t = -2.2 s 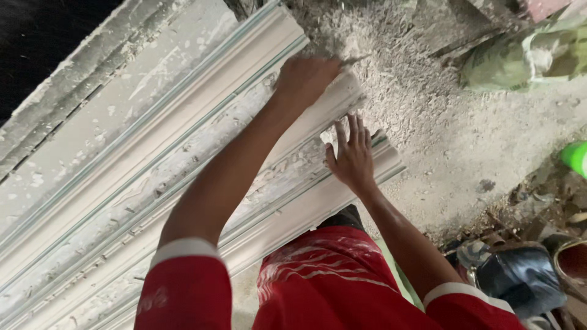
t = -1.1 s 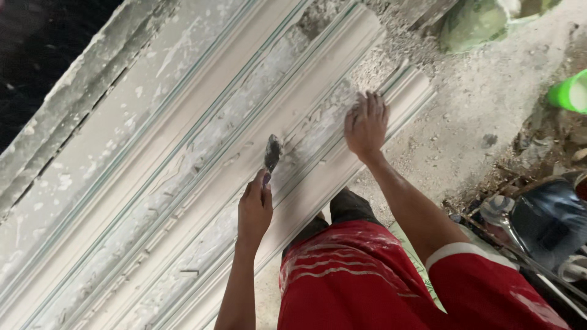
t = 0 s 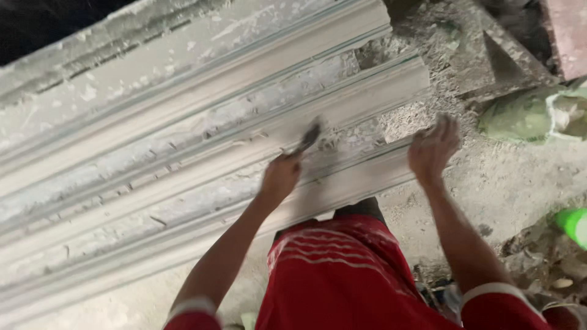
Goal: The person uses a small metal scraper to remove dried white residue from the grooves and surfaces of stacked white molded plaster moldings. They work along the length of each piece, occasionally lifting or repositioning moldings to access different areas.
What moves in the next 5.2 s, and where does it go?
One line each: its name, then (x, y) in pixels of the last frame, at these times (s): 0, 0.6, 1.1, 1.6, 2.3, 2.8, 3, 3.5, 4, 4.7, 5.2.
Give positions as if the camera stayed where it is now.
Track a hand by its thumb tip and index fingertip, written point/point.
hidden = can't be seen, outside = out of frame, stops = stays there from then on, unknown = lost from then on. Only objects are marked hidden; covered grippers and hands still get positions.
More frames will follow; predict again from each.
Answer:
small metal scraper: (307, 140) (348, 125) (343, 127) (399, 103) (355, 143) (326, 194) (290, 174) (228, 174) (190, 190) (89, 231) (42, 248)
left hand: (298, 166)/(303, 157) (339, 152)/(340, 146) (333, 155)/(334, 147) (391, 129)/(391, 125) (358, 172)/(346, 153) (356, 207)/(330, 203) (325, 183)/(299, 182) (259, 178)/(238, 183) (221, 191)/(202, 194) (119, 233)/(99, 232) (77, 243)/(60, 246)
right hand: (421, 131)/(440, 115) (428, 122)/(430, 111) (428, 121)/(434, 107) (432, 119)/(435, 106) (462, 113)/(470, 95) (340, 111)/(330, 100) (309, 132)/(296, 123) (307, 131)/(291, 128) (308, 131)/(293, 129) (178, 181)/(160, 178) (137, 195)/(125, 182)

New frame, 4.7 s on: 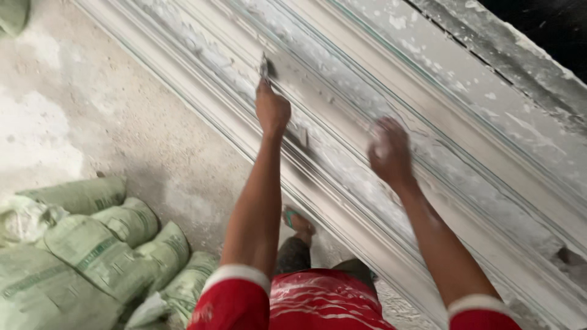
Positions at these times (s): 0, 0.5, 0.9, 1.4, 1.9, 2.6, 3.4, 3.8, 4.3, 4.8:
small metal scraper: (264, 71) (230, 36) outside outside outside outside outside outside outside outside
left hand: (273, 98)/(264, 79) (250, 66)/(237, 50) (177, 12)/outside outside outside outside outside outside outside outside
right hand: (375, 142)/(374, 125) (329, 103)/(336, 87) (339, 108)/(346, 94) (322, 79)/(324, 64) outside outside outside outside outside outside

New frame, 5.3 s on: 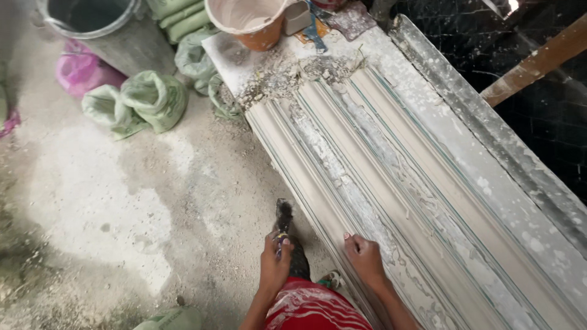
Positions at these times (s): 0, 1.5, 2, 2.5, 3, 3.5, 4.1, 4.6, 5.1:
small metal scraper: (283, 225) (281, 117) (305, 135) (305, 151) (324, 176) (385, 266) outside outside outside
left hand: (286, 242)/(282, 232) (268, 114)/(278, 109) (293, 148)/(297, 145) (286, 131)/(299, 138) (312, 152)/(322, 164) (373, 234)/(381, 249) outside outside outside
right hand: (347, 238)/(352, 255) (274, 123)/(279, 120) (288, 180)/(303, 173) (340, 270)/(363, 270) (308, 272)/(326, 288) (312, 324)/outside outside outside outside

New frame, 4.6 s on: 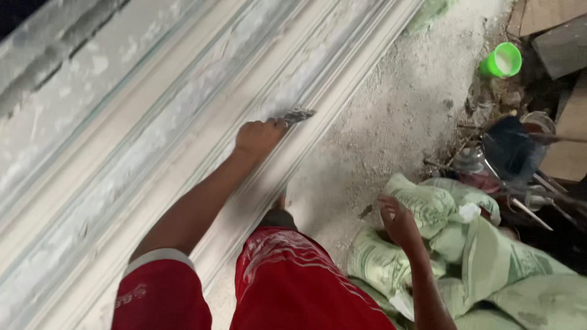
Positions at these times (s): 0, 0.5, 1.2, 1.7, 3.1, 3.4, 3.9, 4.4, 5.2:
small metal scraper: (294, 117) (369, 26) (399, 41) (374, 67) (400, 32) (399, 29) (400, 28) (412, 16) (430, 23)
left hand: (273, 134)/(279, 122) (350, 38)/(355, 31) (407, 57)/(395, 55) (378, 92)/(375, 85) (406, 51)/(400, 46) (401, 48)/(399, 45) (400, 48)/(399, 42) (414, 38)/(413, 30) (440, 49)/(432, 36)
right hand: (383, 207)/(380, 199) (408, 106)/(403, 100) outside (394, 14)/(387, 11) outside outside outside outside outside

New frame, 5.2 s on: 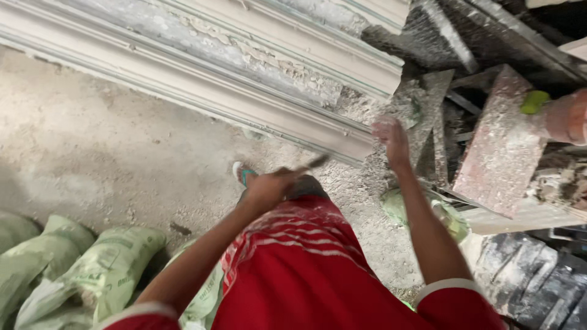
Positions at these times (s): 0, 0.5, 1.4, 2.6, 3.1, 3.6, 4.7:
small metal scraper: (313, 165) (260, 140) (219, 113) outside outside outside outside
left hand: (288, 187)/(302, 174) (278, 165)/(261, 150) (246, 135)/(226, 121) outside outside outside outside
right hand: (395, 120)/(383, 116) (369, 137)/(369, 120) (307, 142)/(293, 126) (50, 30)/(27, 6) (1, 16)/outside outside outside

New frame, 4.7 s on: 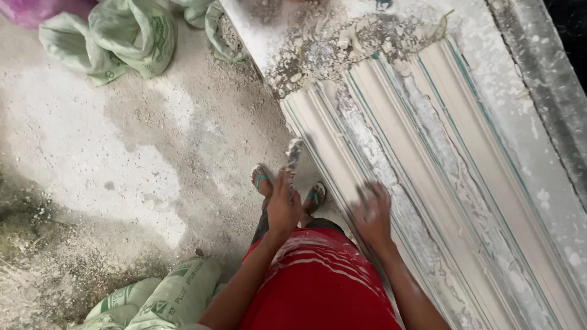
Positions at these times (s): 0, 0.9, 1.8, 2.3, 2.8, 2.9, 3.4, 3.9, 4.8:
small metal scraper: (293, 159) (312, 185) (305, 167) (279, 179) (304, 154) (302, 152) (344, 231) (373, 279) outside
left hand: (295, 190)/(291, 169) (313, 215)/(312, 196) (305, 194)/(304, 173) (286, 189)/(283, 173) (279, 154)/(285, 156) (275, 144)/(283, 150) (317, 226)/(326, 229) (353, 276)/(359, 274) outside
right hand: (356, 203)/(361, 187) (336, 159)/(333, 144) (337, 161)/(333, 146) (338, 162)/(333, 147) (357, 181)/(353, 164) (361, 204)/(361, 189) (305, 303)/(312, 294) (318, 315)/(324, 308) outside

